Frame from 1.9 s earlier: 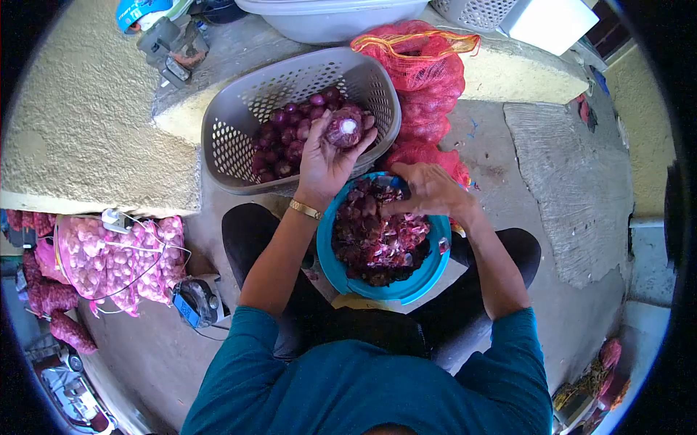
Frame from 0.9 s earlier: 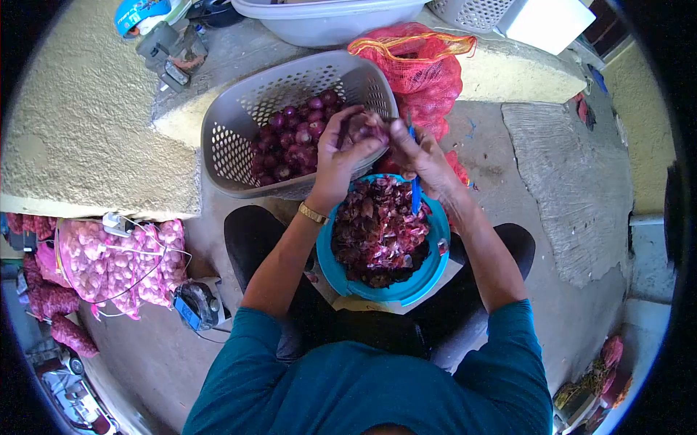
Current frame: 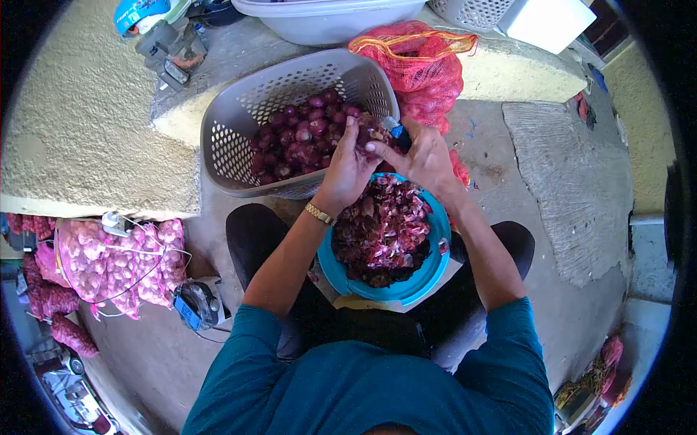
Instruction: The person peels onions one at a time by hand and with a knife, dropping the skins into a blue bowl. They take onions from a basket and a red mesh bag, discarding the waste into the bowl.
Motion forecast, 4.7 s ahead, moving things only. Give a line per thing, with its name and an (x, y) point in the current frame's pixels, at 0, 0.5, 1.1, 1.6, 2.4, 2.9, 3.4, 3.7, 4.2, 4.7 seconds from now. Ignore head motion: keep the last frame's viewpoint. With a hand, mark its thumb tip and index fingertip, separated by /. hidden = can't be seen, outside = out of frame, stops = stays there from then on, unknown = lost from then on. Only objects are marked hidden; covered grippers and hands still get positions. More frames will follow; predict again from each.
large red onion: (374, 140) (374, 140) (377, 143) (375, 146) (385, 144) (375, 122) (374, 126) (374, 127) (368, 132) (368, 129)
blue-handled knife: (402, 135) (399, 143) (404, 139) (400, 144) (406, 177) (402, 128) (402, 125) (400, 134) (396, 139) (394, 142)
left hand: (344, 119)/(375, 119) (350, 121)/(379, 126) (354, 120)/(383, 123) (357, 125)/(382, 128) (226, 91)/(305, 34) (340, 101)/(381, 93) (352, 109)/(381, 104) (353, 109)/(383, 106) (348, 107)/(379, 112) (345, 105)/(383, 115)
right hand: (373, 149)/(395, 134) (370, 154)/(399, 138) (375, 152)/(408, 135) (376, 149)/(397, 138) (402, 129)/(382, 155) (376, 130)/(397, 121) (373, 131)/(396, 117) (373, 135)/(388, 118) (371, 142)/(391, 128) (367, 144)/(390, 138)

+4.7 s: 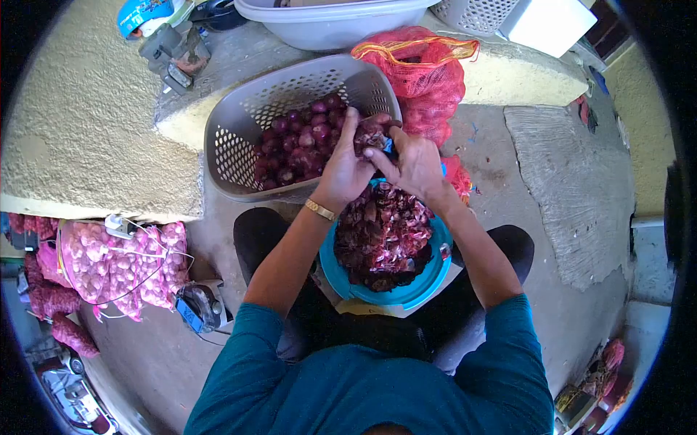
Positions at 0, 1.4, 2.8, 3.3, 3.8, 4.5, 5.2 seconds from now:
large red onion: (371, 136) (368, 139) (348, 132) (367, 136) (362, 141) (359, 134) (357, 132)
blue-handled knife: (396, 149) (394, 147) (404, 190) (401, 146) (401, 177) (405, 198) (397, 179)
left hand: (348, 112)/(386, 121) (342, 115)/(373, 117) (328, 116)/(353, 113) (345, 115)/(372, 120) (340, 116)/(371, 122) (340, 115)/(360, 114) (339, 119)/(358, 110)
right hand: (370, 151)/(393, 145) (366, 150)/(384, 141) (387, 214)/(397, 194) (377, 152)/(399, 140) (377, 195)/(390, 182) (390, 223)/(397, 199) (381, 204)/(391, 189)

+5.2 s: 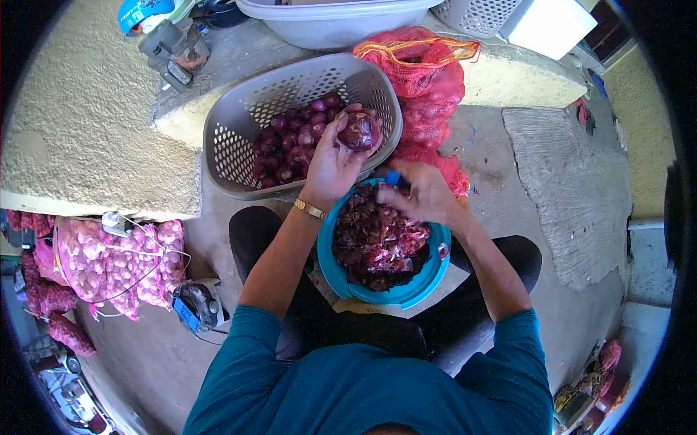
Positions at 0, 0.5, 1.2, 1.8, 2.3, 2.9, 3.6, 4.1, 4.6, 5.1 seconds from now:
large red onion: (358, 130) (372, 134) (376, 136) (366, 132) (362, 135) (370, 140) (371, 139) (359, 130) (363, 136) (374, 133)
blue-handled knife: (397, 178) (403, 149) (406, 157) (403, 195) (399, 199) (406, 153) (407, 154) (402, 195) (400, 171) (403, 153)
left hand: (340, 117)/(360, 109) (358, 120)/(375, 111) (357, 120)/(375, 116) (341, 114)/(366, 109) (345, 118)/(366, 113) (352, 121)/(372, 115) (353, 119)/(371, 116) (337, 110)/(360, 110) (341, 121)/(365, 116) (356, 122)/(373, 111)
right hand: (382, 203)/(392, 188) (383, 156)/(393, 150) (387, 156)/(402, 157) (389, 212)/(396, 196) (386, 217)/(391, 200) (381, 165)/(398, 149) (386, 154)/(395, 156) (381, 215)/(395, 198) (378, 197)/(392, 175) (383, 155)/(390, 159)

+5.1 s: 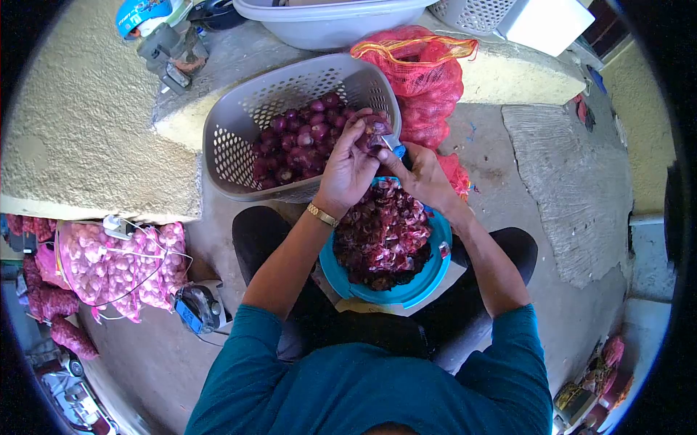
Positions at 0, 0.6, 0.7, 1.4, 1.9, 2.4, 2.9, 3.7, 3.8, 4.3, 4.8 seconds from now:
large red onion: (372, 133) (375, 133) (374, 134) (365, 130) (375, 136) (375, 131) (377, 133) (372, 135) (372, 136) (372, 136) (352, 120)
blue-handled knife: (402, 152) (405, 151) (410, 146) (419, 158) (417, 164) (430, 157) (429, 151) (428, 145) (426, 145) (423, 136) (429, 150)
left hand: (354, 122)/(372, 110) (355, 121)/(368, 111) (358, 126)/(370, 116) (347, 116)/(366, 107) (371, 131)/(379, 112) (358, 121)/(365, 104) (374, 134)/(369, 107) (391, 154)/(376, 114) (392, 157)/(375, 116) (388, 154)/(376, 119) (346, 123)/(351, 104)
right hand: (382, 155)/(390, 158) (383, 153)/(392, 157) (390, 148)/(398, 149) (386, 176)/(395, 156) (392, 136)/(384, 128) (402, 131)/(392, 125) (395, 137)/(390, 125) (397, 137)/(395, 127) (396, 139)/(393, 133) (398, 134)/(400, 134) (400, 140)/(398, 141)

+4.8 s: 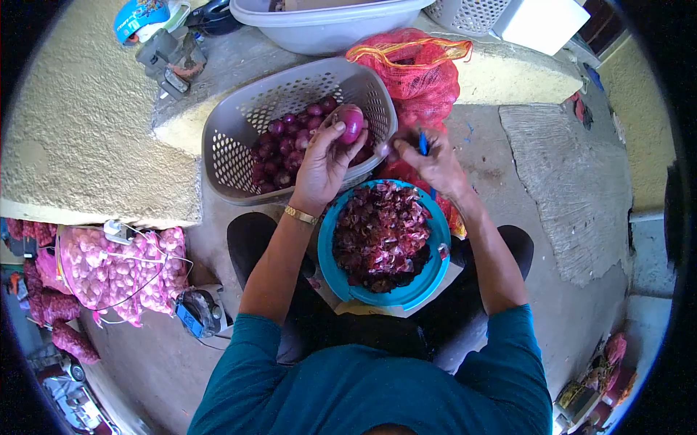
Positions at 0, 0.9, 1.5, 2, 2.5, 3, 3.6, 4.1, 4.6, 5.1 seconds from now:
large red onion: (347, 124) (370, 139) (368, 136) (374, 137) (373, 140) (378, 143) (377, 140) (353, 125) (371, 132) (364, 132)
blue-handled knife: (425, 152) (424, 144) (431, 134) (432, 145) (421, 148) (420, 138) (430, 144) (421, 158) stops
left hand: (342, 127)/(347, 108) (386, 158)/(366, 126) (371, 150)/(362, 117) (370, 147)/(366, 118) (384, 155)/(371, 125) (382, 155)/(368, 121) (383, 156)/(370, 121) (348, 135)/(348, 108) (368, 146)/(361, 118) (360, 141)/(357, 118)
right hand: (395, 143)/(394, 144) (397, 142)/(400, 142) (408, 136)/(410, 135) (398, 149)/(399, 141) (399, 147)/(403, 147) (403, 143)/(407, 138) (396, 132)/(397, 131) (401, 169)/(399, 160) (387, 139)/(386, 129) (393, 132)/(387, 132)

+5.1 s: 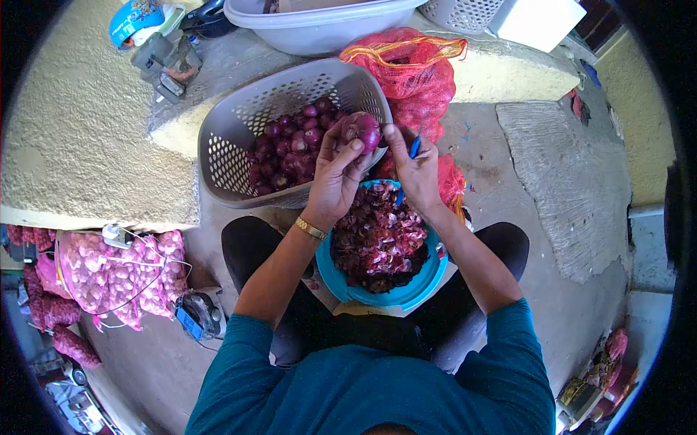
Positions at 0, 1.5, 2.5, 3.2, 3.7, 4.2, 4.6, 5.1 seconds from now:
large red onion: (358, 133) (357, 150) (354, 152) (362, 156) (359, 157) (355, 154) stops
blue-handled knife: (412, 156) (396, 158) (398, 146) (397, 155) (396, 164) (391, 156) (390, 162) (388, 182)
left hand: (354, 142)/(351, 119) (330, 128)/(367, 135) (320, 126)/(362, 131) (335, 125)/(371, 139) (336, 126)/(371, 143) (328, 121)/(369, 135) (330, 126)/(370, 141) (329, 123)/(356, 132)
right hand: (387, 132)/(382, 133) (367, 175)/(388, 156) (376, 167)/(392, 141) (375, 184)/(388, 148) (373, 188)/(382, 158) (373, 176)/(381, 148) (369, 174)/(382, 156) (368, 195)/(380, 178)

